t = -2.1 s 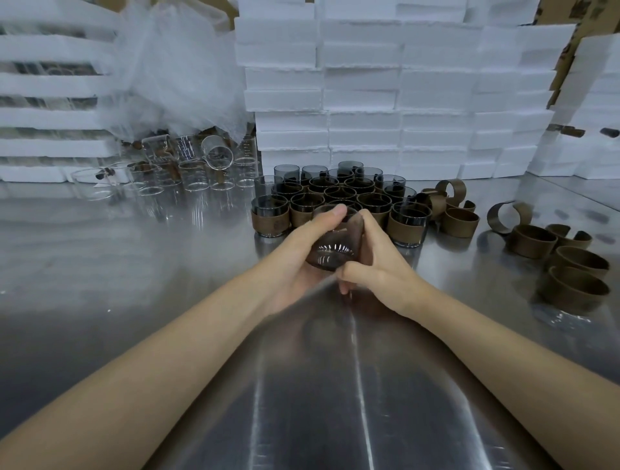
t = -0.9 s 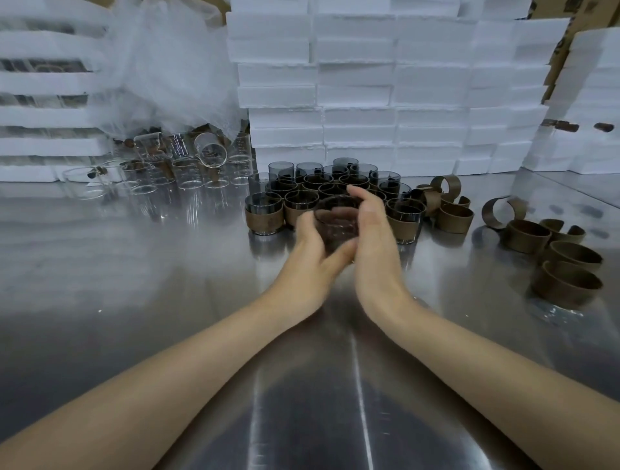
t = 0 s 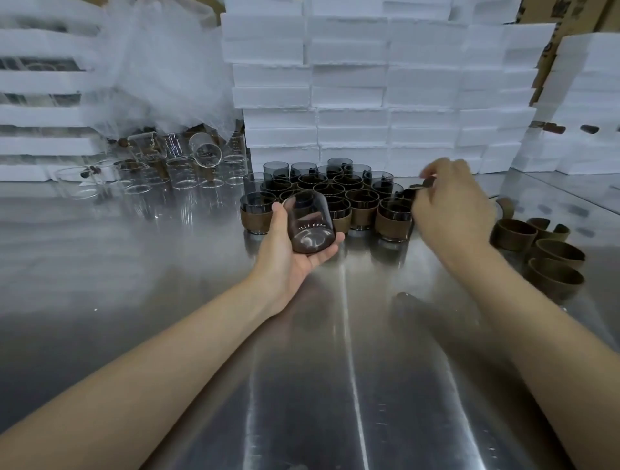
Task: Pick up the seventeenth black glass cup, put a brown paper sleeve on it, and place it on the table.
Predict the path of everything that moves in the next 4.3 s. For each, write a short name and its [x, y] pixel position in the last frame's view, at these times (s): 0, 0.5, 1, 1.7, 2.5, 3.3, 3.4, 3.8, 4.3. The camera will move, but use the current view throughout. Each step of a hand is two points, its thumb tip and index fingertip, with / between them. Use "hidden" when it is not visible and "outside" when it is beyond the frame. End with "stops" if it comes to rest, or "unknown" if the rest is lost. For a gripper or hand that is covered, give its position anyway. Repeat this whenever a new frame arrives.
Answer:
black glass cup: [310, 223] [325, 233] [322, 234] [323, 230] [333, 229] [335, 232] [335, 233] [342, 232] [330, 230]
brown paper sleeve: [512, 235] [512, 235] [479, 211] [437, 180] [345, 205] [334, 229] [334, 230] [336, 232] [322, 230]
left hand: [280, 198]/[303, 195] [334, 222]/[320, 200] [330, 217]/[330, 200] [319, 217]/[326, 200] [330, 207]/[334, 202] [338, 247]/[336, 205] [337, 249]/[335, 204] [340, 256]/[339, 205] [321, 246]/[337, 207]
right hand: [428, 180]/[428, 174] [458, 230]/[468, 216] [456, 223]/[450, 213] [449, 161]/[442, 153] [360, 202]/[385, 227] [350, 210]/[333, 201] [349, 210]/[333, 201] [360, 212]/[344, 208] [334, 214]/[341, 211]

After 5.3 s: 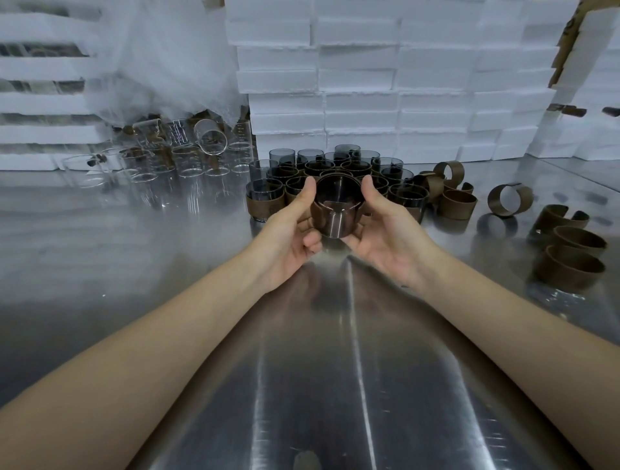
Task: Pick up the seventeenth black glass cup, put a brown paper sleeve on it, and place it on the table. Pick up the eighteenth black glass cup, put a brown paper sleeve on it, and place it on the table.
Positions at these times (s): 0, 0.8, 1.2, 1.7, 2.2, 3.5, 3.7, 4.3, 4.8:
black glass cup: [337, 205] [337, 198] [331, 200] [329, 225] [317, 220] [291, 208] stops
brown paper sleeve: [337, 215] [337, 209] [331, 202] [329, 229] [319, 229] [290, 216] stops
black glass cup: [260, 171] [260, 171] [260, 171] [260, 171] [260, 171] [286, 142] [317, 199] [345, 205] [352, 208]
left hand: [317, 178]/[339, 205] [308, 174]/[335, 203] [330, 198]/[333, 195] [325, 250]/[328, 209] [296, 213]/[311, 202] [248, 123]/[274, 147] [276, 170]/[312, 200] [359, 206]/[338, 176] [349, 214]/[353, 179]
right hand: [362, 177]/[331, 191] [366, 170]/[329, 179] [351, 185]/[338, 182] [328, 254]/[345, 215] [341, 236]/[334, 220] [338, 218]/[329, 210] [351, 221]/[337, 203] [329, 232]/[336, 189] [330, 244]/[341, 196]

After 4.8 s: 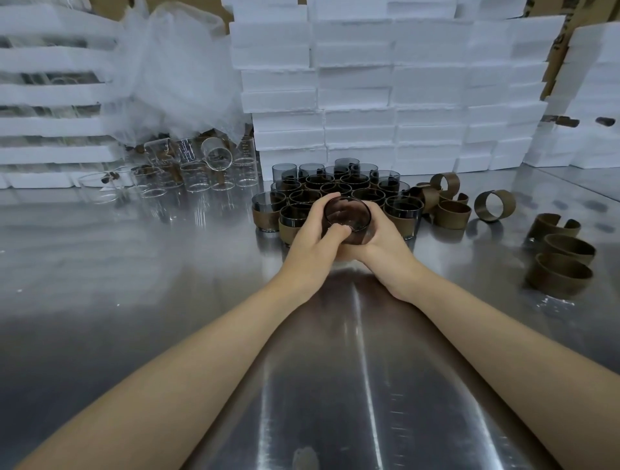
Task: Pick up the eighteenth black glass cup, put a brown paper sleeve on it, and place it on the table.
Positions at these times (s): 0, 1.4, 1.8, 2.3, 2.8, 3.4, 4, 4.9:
black glass cup: [348, 221] [346, 230] [344, 218] [343, 221] [342, 218] [333, 220] [323, 219] [341, 238]
left hand: [346, 227]/[349, 194] [360, 241]/[343, 209] [352, 211]/[341, 186] [358, 218]/[350, 192] [362, 221]/[345, 192] [336, 200]/[341, 200] [323, 194]/[332, 198] [333, 188]/[343, 191]
right hand: [328, 255]/[338, 210] [343, 263]/[335, 216] [339, 227]/[324, 215] [355, 195]/[316, 225] [357, 199]/[327, 230] [350, 207]/[328, 238] [338, 204]/[308, 236] [329, 266]/[346, 240]

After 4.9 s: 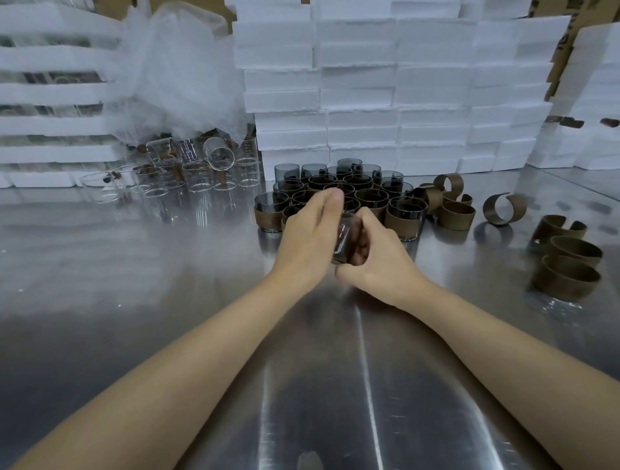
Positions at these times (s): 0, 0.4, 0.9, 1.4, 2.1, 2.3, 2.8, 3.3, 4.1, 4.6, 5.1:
black glass cup: [346, 238] [340, 228] [351, 226] [340, 219] [344, 223] [351, 229] [348, 222] [350, 218] [355, 217] [363, 220] [359, 211]
brown paper sleeve: [567, 278] [567, 278] [567, 278] [567, 278] [489, 270] [451, 270] [400, 239] [368, 211] [365, 218] [358, 221] [360, 209]
left hand: [337, 189]/[347, 192] [316, 193]/[362, 215] [373, 233]/[372, 219] [375, 227]/[328, 184] [354, 194]/[345, 199] [352, 202]/[356, 209] [359, 217]/[335, 196] [362, 227]/[333, 192] [364, 235]/[345, 191] [355, 237]/[361, 196] [352, 209]/[355, 195]
right hand: [333, 267]/[350, 241] [345, 263]/[343, 226] [354, 249]/[356, 186] [394, 221]/[395, 225] [470, 229]/[460, 231] [455, 239]/[422, 242] [397, 229]/[399, 230] [386, 203]/[398, 226] [382, 207]/[388, 233] [385, 217]/[415, 227] [374, 184]/[356, 199]

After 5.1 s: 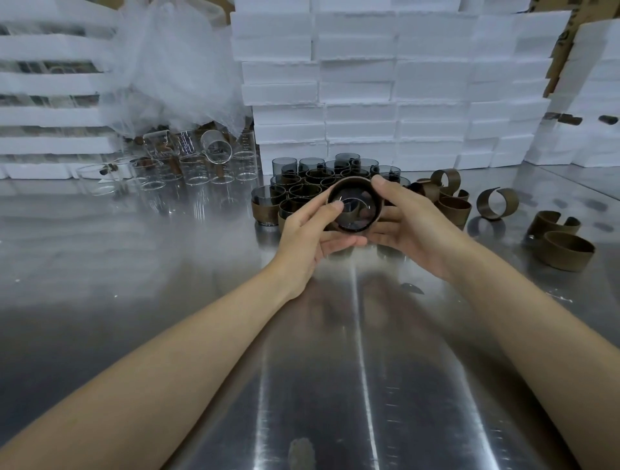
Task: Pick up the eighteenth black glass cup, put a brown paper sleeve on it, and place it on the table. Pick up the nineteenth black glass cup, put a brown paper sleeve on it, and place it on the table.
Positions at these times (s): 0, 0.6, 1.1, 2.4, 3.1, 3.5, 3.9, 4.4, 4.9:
black glass cup: [355, 204] [356, 211] [352, 205] [342, 234] [339, 214] [327, 196] [328, 195] [331, 202] [340, 237]
brown paper sleeve: [354, 201] [359, 219] [351, 204] [345, 237] [343, 231] [337, 223] [337, 221] [339, 226] [340, 240]
black glass cup: [284, 168] [284, 168] [284, 168] [284, 168] [284, 168] [284, 168] [285, 164] [245, 168] [228, 183]
left hand: [348, 202]/[351, 188] [334, 192]/[352, 206] [348, 209]/[337, 188] [324, 252]/[334, 226] [244, 198]/[250, 191] [292, 191]/[298, 162] [282, 180]/[289, 156] [247, 184]/[237, 184] [256, 186]/[239, 191]
right hand: [370, 177]/[353, 192] [375, 181]/[353, 199] [375, 191]/[357, 183] [339, 245]/[353, 227] [354, 245]/[344, 201] [352, 250]/[336, 201] [352, 252]/[336, 203] [342, 241]/[351, 195] [333, 237]/[351, 185]

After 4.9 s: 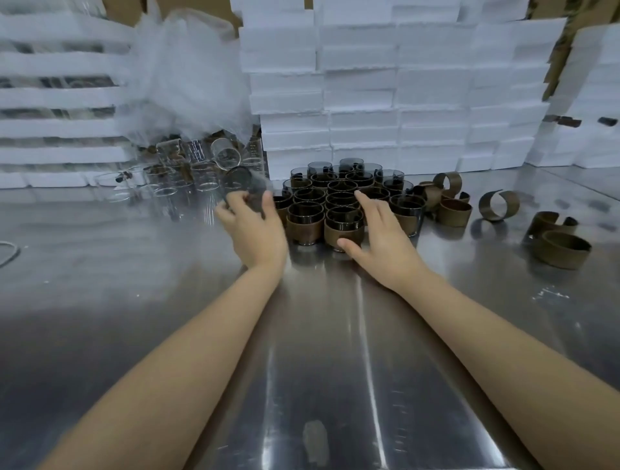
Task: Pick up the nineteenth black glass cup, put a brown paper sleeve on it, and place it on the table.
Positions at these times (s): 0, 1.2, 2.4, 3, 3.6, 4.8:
black glass cup: [246, 189] [368, 203] [352, 209] [363, 193] [355, 212] [344, 210]
left hand: [267, 191]/[250, 196] [347, 204]/[350, 176] [378, 222]/[353, 181] [345, 197]/[339, 167] [380, 224]/[368, 179] [365, 201]/[360, 193]
right hand: [340, 238]/[356, 189] [342, 233]/[362, 182] [345, 233]/[346, 185] [342, 219]/[363, 175] [372, 186]/[343, 230] [364, 189]/[351, 228]

